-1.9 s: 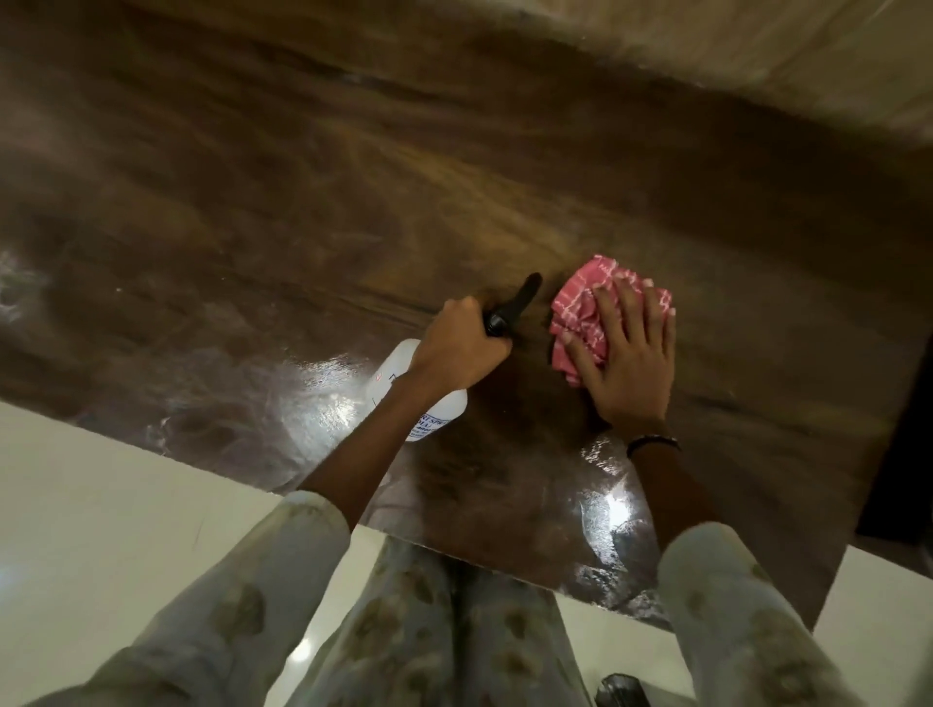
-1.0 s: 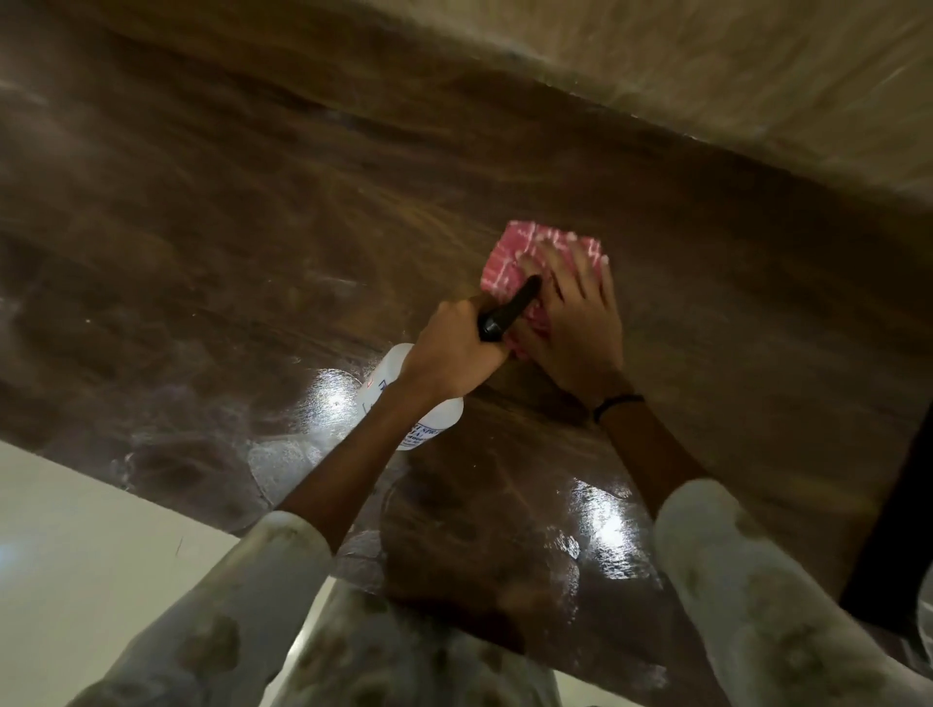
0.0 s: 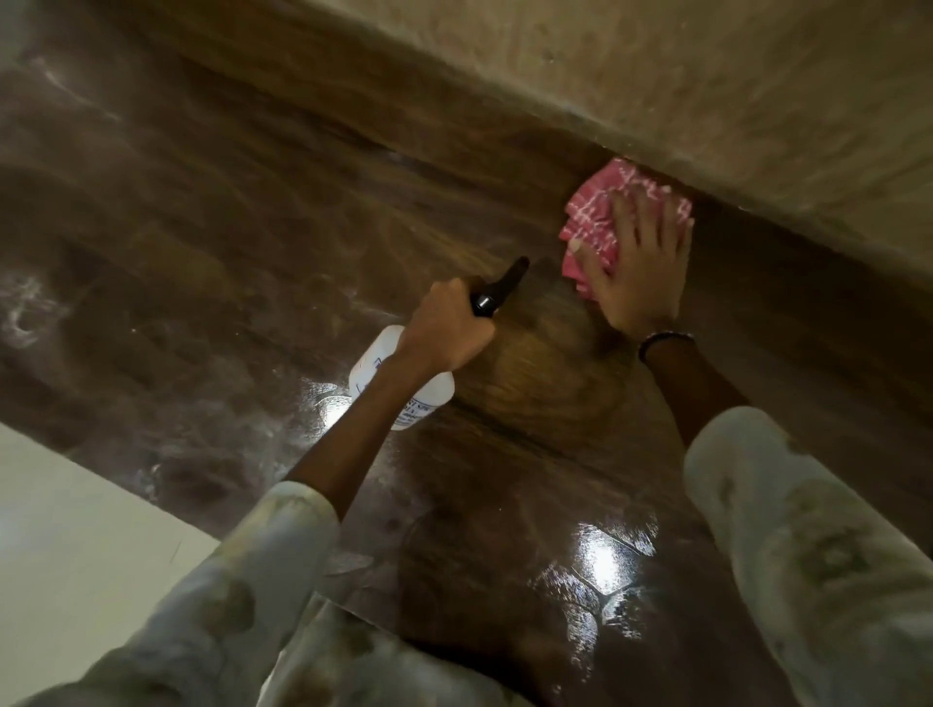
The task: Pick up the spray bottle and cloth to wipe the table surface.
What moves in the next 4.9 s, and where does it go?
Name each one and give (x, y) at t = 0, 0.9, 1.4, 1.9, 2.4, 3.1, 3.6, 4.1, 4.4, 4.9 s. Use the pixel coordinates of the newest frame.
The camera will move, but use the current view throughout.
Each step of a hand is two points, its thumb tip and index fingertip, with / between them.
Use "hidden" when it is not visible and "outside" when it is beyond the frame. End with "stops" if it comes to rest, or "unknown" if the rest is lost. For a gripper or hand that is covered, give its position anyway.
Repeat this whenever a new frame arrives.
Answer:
white spray bottle with black trigger: (430, 350) (330, 277) (316, 278) (266, 307) (232, 356) (234, 408) (243, 470) (229, 502) (202, 518) (205, 540)
red checked cloth: (622, 223) (501, 244) (447, 172) (426, 130) (416, 172) (399, 248) (489, 307) (370, 320) (407, 421) (385, 454)
left hand: (488, 324)/(495, 312) (392, 245)/(397, 247) (373, 245)/(384, 231) (315, 269)/(314, 269) (284, 329)/(299, 316) (290, 388)/(305, 371) (301, 452)/(304, 448) (297, 483)/(315, 453) (276, 493)/(276, 487) (273, 520)/(288, 510)
right hand: (579, 248)/(619, 196) (468, 271)/(494, 218) (412, 204)/(441, 155) (389, 152)/(424, 105) (375, 192)/(417, 148) (362, 277)/(397, 226) (453, 324)/(494, 276) (330, 347)/(357, 292) (372, 453)/(394, 395) (354, 483)/(371, 426)

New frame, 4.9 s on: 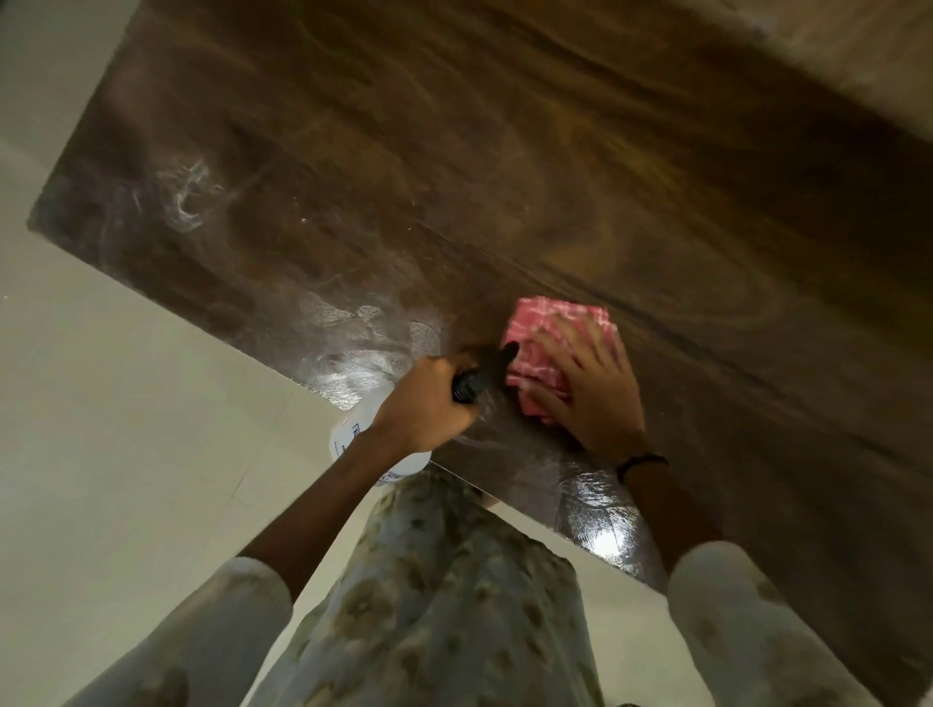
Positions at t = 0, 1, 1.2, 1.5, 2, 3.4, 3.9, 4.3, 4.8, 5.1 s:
white spray bottle with black trigger: (410, 414) (402, 542) (397, 541) (378, 531) (337, 502) (202, 458) (178, 434) (171, 422) (122, 413) (89, 393)
red checked cloth: (558, 354) (615, 423) (600, 487) (541, 430) (548, 392) (431, 330) (391, 327) (330, 354) (317, 269) (210, 257)
left hand: (472, 401)/(493, 389) (485, 533)/(468, 537) (467, 531)/(459, 531) (430, 509)/(439, 507) (390, 484)/(402, 457) (258, 420)/(270, 419) (238, 395)/(245, 394) (220, 392)/(232, 387) (177, 381)/(179, 375) (133, 354)/(138, 349)
right hand: (527, 381)/(541, 328) (578, 446)/(611, 397) (562, 511)/(593, 459) (498, 455)/(528, 407) (512, 414)/(545, 365) (398, 354)/(426, 302) (360, 353)/(386, 306) (311, 391)/(314, 335) (290, 300)/(307, 245) (179, 295)/(198, 242)

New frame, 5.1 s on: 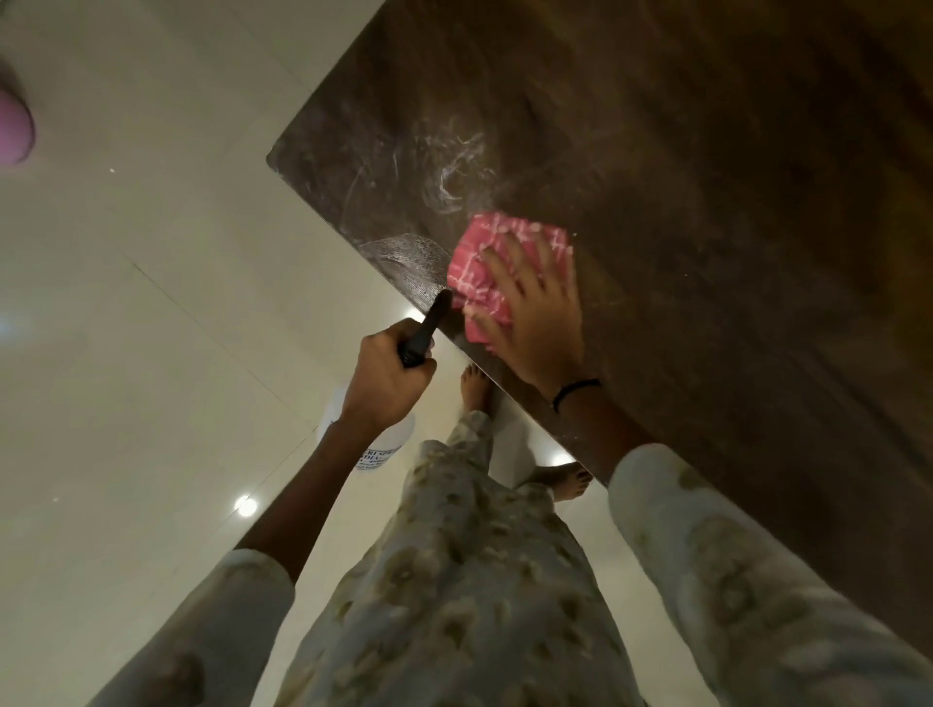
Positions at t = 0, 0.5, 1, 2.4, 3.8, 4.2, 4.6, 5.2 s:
white spray bottle with black trigger: (380, 394) (361, 351) (386, 356) (546, 250) (604, 143) (645, 104) (699, 55) (643, 33)
red checked cloth: (507, 273) (487, 230) (608, 292) (809, 212) (855, 63) (779, 110) outside outside
left hand: (424, 363)/(425, 356) (406, 321)/(410, 310) (444, 328)/(453, 312) (629, 211)/(599, 218) (681, 105)/(662, 114) (731, 72)/(711, 72) (790, 11)/(791, 4) outside
right hand: (471, 307)/(492, 250) (454, 262)/(470, 205) (569, 320)/(610, 261) (766, 227)/(809, 188) (806, 92)/(845, 34) (753, 139)/(752, 84) outside outside

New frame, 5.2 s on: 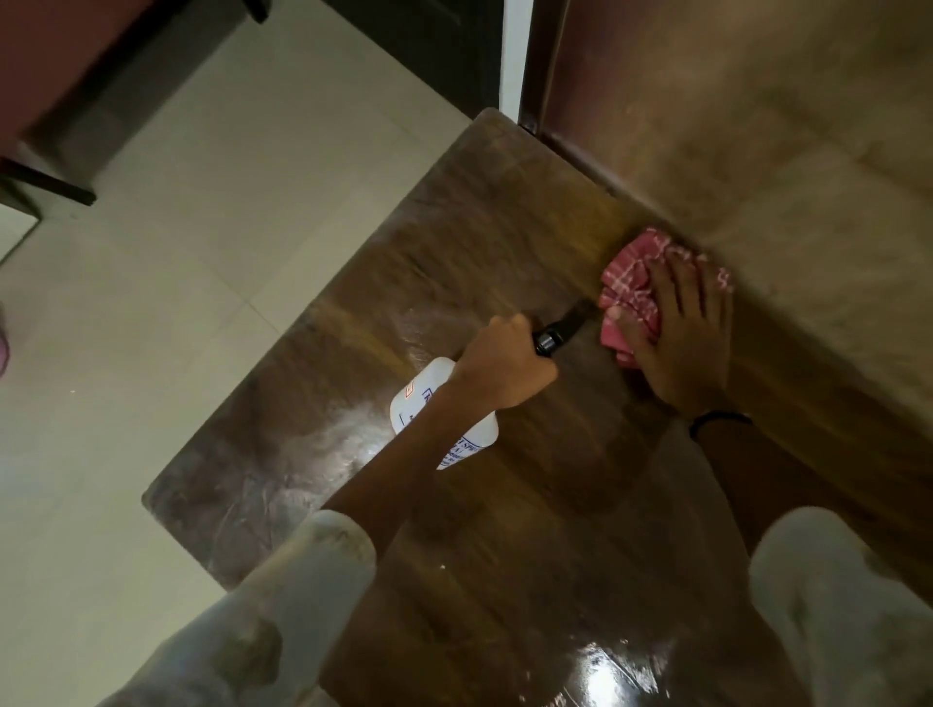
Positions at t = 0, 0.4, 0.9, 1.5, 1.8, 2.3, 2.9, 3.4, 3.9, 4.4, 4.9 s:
white spray bottle with black trigger: (474, 386) (459, 369) (410, 314) (319, 351) (296, 373) (290, 419) (254, 470) (203, 516) (176, 597) (133, 636) (118, 584)
red checked cloth: (660, 293) (659, 279) (585, 240) (514, 170) (492, 162) (534, 249) (359, 298) (350, 326) (349, 368) (283, 497) (285, 473)
left hand: (550, 363)/(542, 344) (523, 337)/(520, 320) (459, 261)/(452, 252) (355, 303)/(361, 292) (328, 323)/(342, 319) (318, 376)/(320, 372) (284, 432)/(294, 418) (224, 471)/(238, 461) (182, 577)/(199, 555) (135, 616)/(142, 601) (119, 568)/(130, 552)
right hand: (620, 314)/(653, 265) (619, 290)/(651, 245) (540, 250)/(573, 205) (460, 175)/(510, 131) (440, 175)/(480, 126) (484, 263)/(529, 224) (313, 331)/(330, 275) (293, 361)/(318, 305) (287, 413)/(320, 356) (241, 555)/(230, 493) (209, 516)/(250, 465)

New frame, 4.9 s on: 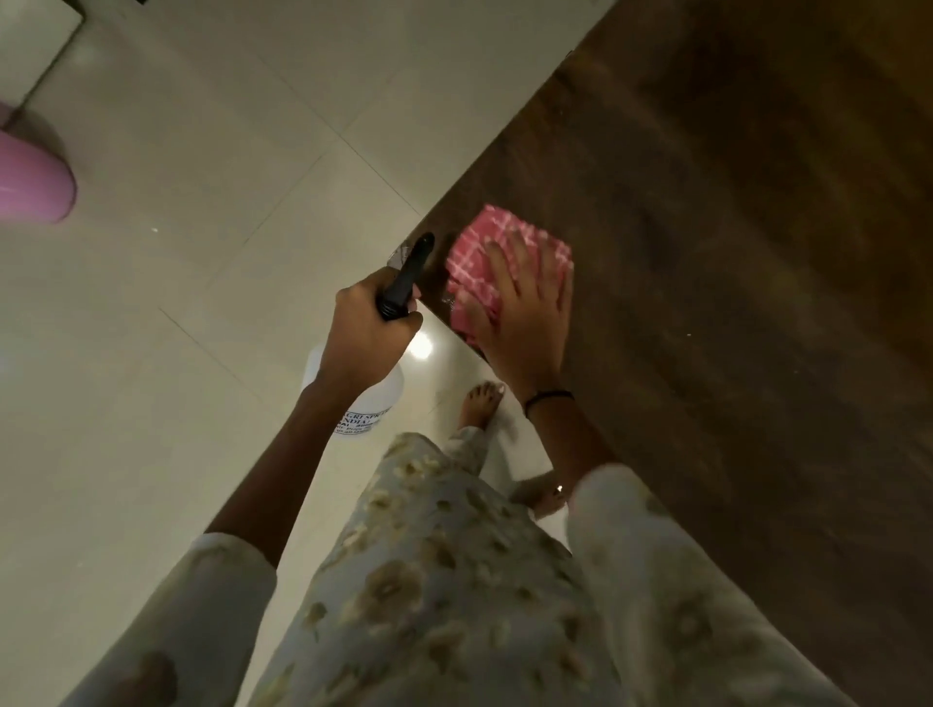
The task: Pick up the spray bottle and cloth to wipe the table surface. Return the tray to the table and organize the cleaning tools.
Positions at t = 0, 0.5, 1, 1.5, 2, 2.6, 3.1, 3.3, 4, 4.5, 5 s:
white spray bottle with black trigger: (366, 357) (369, 286) (455, 250) (438, 249) stops
red checked cloth: (504, 268) (560, 337) (524, 307) (524, 313) stops
left hand: (413, 318)/(414, 308) (414, 250)/(418, 224) (486, 238)/(466, 175) (476, 291)/(410, 221) (800, 575)/(804, 512) outside outside outside outside outside outside
right hand: (466, 289)/(495, 245) (547, 357)/(549, 303) (490, 325)/(525, 287) (553, 344)/(585, 289) outside outside outside outside outside outside outside

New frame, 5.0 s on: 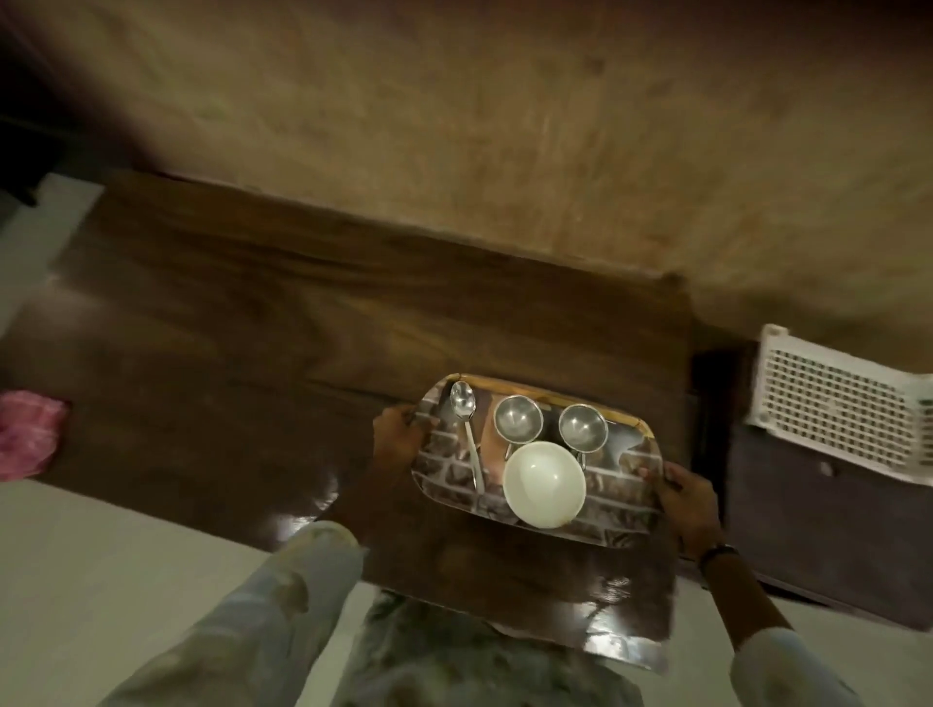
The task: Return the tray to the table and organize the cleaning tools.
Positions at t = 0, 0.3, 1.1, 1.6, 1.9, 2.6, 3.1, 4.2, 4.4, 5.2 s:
white spray bottle with black trigger: outside outside outside outside outside outside outside (2, 526) (63, 549) (455, 513)
red checked cloth: (28, 433) (28, 433) (28, 433) (28, 433) (28, 433) (28, 433) (25, 424) (119, 522) (167, 557) (574, 555)
patterned tray with bowl, cups and spoon: (535, 461) (404, 412) (334, 373) (324, 370) stops
left hand: (435, 423)/(430, 421) (301, 382)/(299, 380) (245, 338)/(242, 335) (208, 380)/(182, 373) (104, 440)/(81, 432) outside outside outside (17, 576)/(47, 537) (490, 529)/(476, 515)
right hand: (646, 475)/(644, 472) (496, 418)/(501, 417) (413, 380)/(425, 383) (423, 386)/(430, 377) (328, 388)/(329, 373) (12, 451)/(35, 421) outside (71, 550)/(109, 533) (106, 596)/(151, 563) (540, 569)/(571, 547)

